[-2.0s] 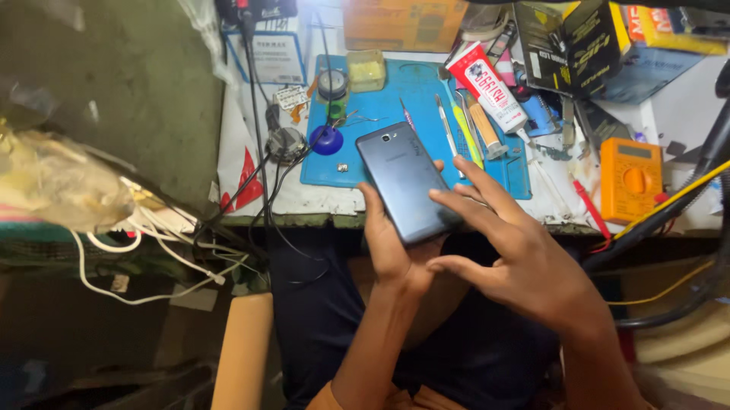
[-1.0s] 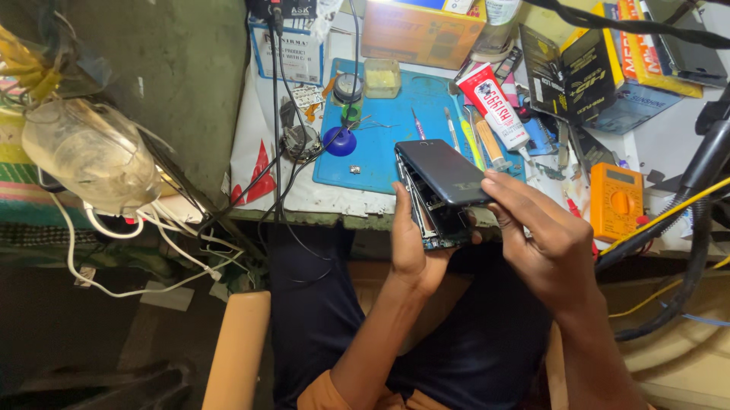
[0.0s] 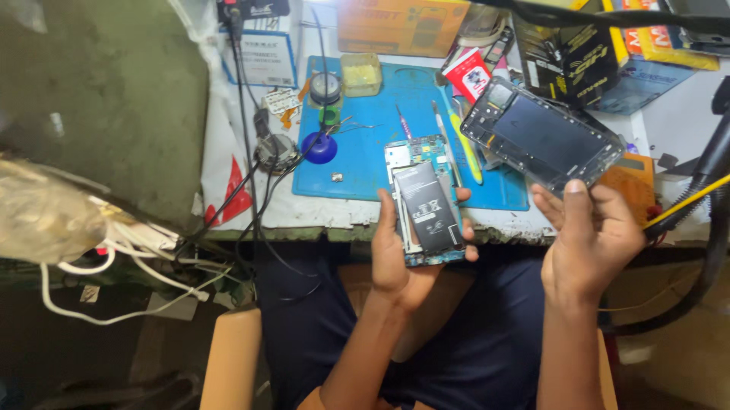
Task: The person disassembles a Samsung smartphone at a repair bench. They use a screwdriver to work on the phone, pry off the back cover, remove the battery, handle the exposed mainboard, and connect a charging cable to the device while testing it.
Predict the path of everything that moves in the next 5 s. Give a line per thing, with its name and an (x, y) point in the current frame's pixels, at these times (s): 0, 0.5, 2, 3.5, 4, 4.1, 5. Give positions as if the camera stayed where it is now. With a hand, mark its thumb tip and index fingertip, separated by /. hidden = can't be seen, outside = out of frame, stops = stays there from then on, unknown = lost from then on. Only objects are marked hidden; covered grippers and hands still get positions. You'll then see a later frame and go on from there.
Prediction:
Samsung phone body with battery and blue mainboard: (424, 202) (398, 197) (430, 219) (436, 319) (437, 315) (437, 312) (441, 301)
dark blue phone back cover: (542, 137) (536, 166) (444, 165) stops
left hand: (375, 190)/(445, 173) (351, 190)/(418, 172) (379, 205)/(455, 202) (394, 309)/(444, 306) (389, 304)/(443, 300) (389, 307)/(441, 301) (429, 306)/(448, 304)
right hand: (576, 185)/(569, 186) (562, 216)/(558, 209) (501, 207)/(495, 187) (461, 337)/(457, 313) (472, 352)/(463, 320) (467, 350)/(460, 320) (440, 351)/(454, 307)

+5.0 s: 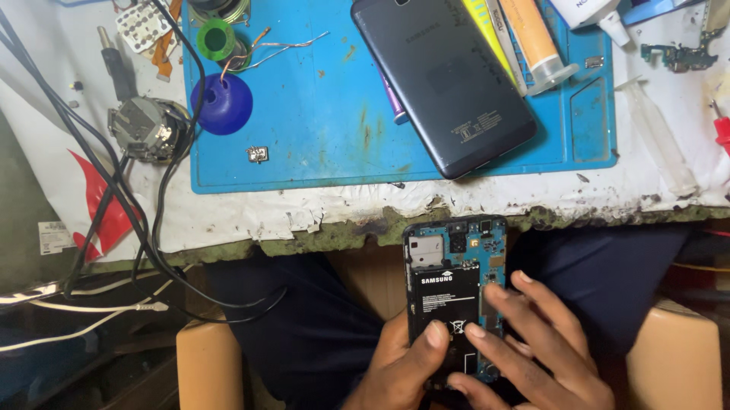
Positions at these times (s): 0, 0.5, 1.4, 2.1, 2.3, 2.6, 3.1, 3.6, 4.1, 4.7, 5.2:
Samsung phone body with battery and blue mainboard: (456, 303) (462, 315) (452, 313) (446, 317) (462, 323) (418, 354) outside (16, 380) (7, 381) (1, 388) outside
left hand: (435, 320)/(471, 297) (464, 344)/(491, 313) (443, 324)/(485, 310) (441, 331)/(489, 313) (463, 341)/(493, 323) (431, 379)/(452, 347) outside (34, 368)/(33, 353) (37, 367)/(28, 354) (42, 364)/(23, 359) (40, 363)/(23, 360)
right hand: (455, 373)/(474, 324) (495, 363)/(524, 290) (519, 380)/(522, 292) (506, 396)/(518, 292) (529, 406)/(531, 296) (500, 409)/(480, 295) (132, 353)/(137, 312) (99, 325)/(99, 318) (95, 326)/(92, 317) (91, 327)/(91, 316) (87, 328)/(89, 315)

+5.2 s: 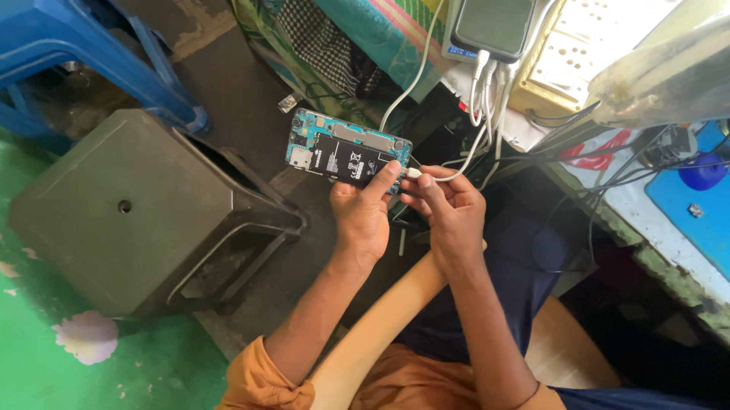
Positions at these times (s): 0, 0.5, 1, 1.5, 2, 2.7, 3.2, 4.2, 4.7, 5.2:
Samsung phone body with battery and blue mainboard: (348, 151) (351, 151) (353, 151) (355, 146) stops
white charging cable: (463, 169) (467, 165) (471, 162) (475, 161) stops
left hand: (392, 167)/(377, 153) (398, 164)/(389, 156) (399, 164)/(393, 156) (403, 167)/(394, 155) (409, 166)/(402, 157) stops
right hand: (426, 178)/(422, 170) (429, 174)/(426, 165) (431, 174)/(432, 164) (437, 171)/(438, 161) (445, 166)/(443, 152) (436, 168)/(430, 157) stops

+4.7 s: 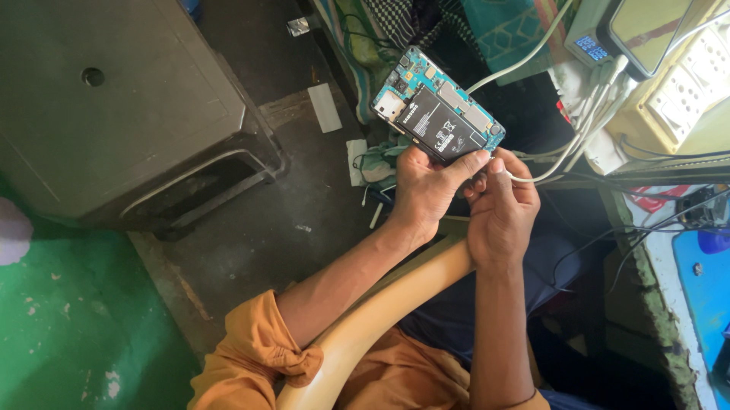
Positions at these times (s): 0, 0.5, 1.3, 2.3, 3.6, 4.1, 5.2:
Samsung phone body with battery and blue mainboard: (438, 112) (434, 114) (442, 112) (451, 100) (450, 105) (455, 119) (523, 366)
white charging cable: (547, 173) (550, 171) (555, 171) (558, 168) (555, 172) (554, 165) (513, 178)
left hand: (483, 154)/(481, 148) (480, 153)/(476, 146) (486, 152)/(481, 149) (502, 142)/(487, 132) (496, 144)/(482, 127) (487, 191)/(479, 151) outside/(526, 397)
right hand: (500, 165)/(495, 151) (498, 165)/(495, 155) (502, 165)/(496, 156) (505, 161)/(498, 154) (504, 166)/(500, 152) (512, 197)/(515, 169) outside

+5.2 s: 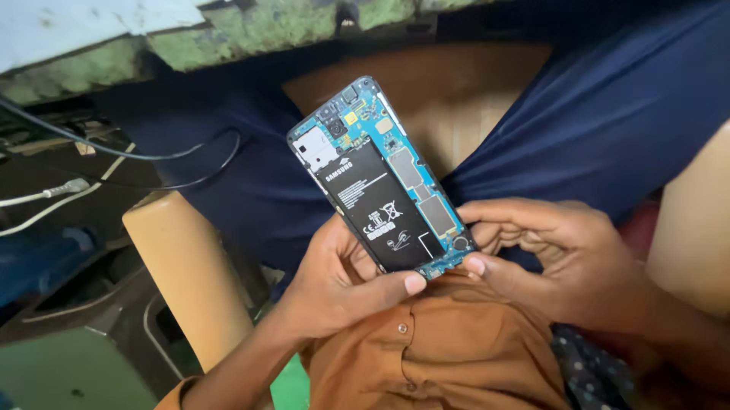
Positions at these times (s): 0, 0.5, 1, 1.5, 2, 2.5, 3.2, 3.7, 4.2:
Samsung phone body with battery and blue mainboard: (382, 182) (388, 177) (383, 181) (383, 199) (346, 217) (307, 172) (455, 112) (431, 139) (422, 132)
left hand: (414, 280)/(417, 210) (415, 269)/(414, 194) (415, 277)/(413, 201) (408, 269)/(415, 227) (375, 282)/(374, 211) (327, 225)/(307, 158) (456, 204)/(434, 118) (445, 228)/(404, 118) (434, 233)/(399, 120)
right hand: (477, 265)/(457, 215) (480, 270)/(460, 196) (470, 273)/(450, 187) (458, 237)/(447, 159) (391, 250)/(374, 136) (360, 185)/(346, 88) (555, 94)/(391, 30) (531, 97)/(386, 38) (502, 87)/(410, 33)

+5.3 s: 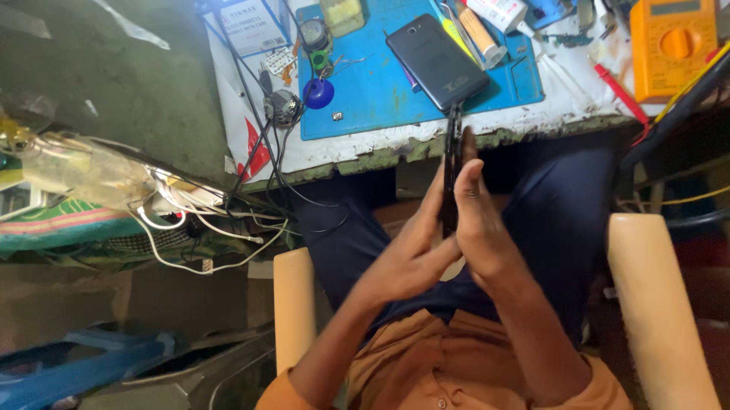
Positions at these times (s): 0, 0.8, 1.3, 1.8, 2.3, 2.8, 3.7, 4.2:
Samsung phone body with battery and blue mainboard: (452, 171) (431, 169) (429, 186) (421, 180) (406, 171) (410, 174) (400, 169) (387, 161)
left hand: (462, 242)/(446, 162) (436, 176)/(437, 150) (435, 202)/(433, 179) (427, 204)/(426, 177) (421, 198)/(413, 173) (428, 203)/(418, 186) (426, 200)/(414, 179) (410, 188)/(396, 163)
right hand: (475, 168)/(460, 134) (493, 187)/(481, 142) (474, 221)/(468, 186) (482, 220)/(467, 183) (460, 245)/(454, 231) (461, 242)/(459, 232) (468, 220)/(478, 209) (471, 189)/(460, 179)

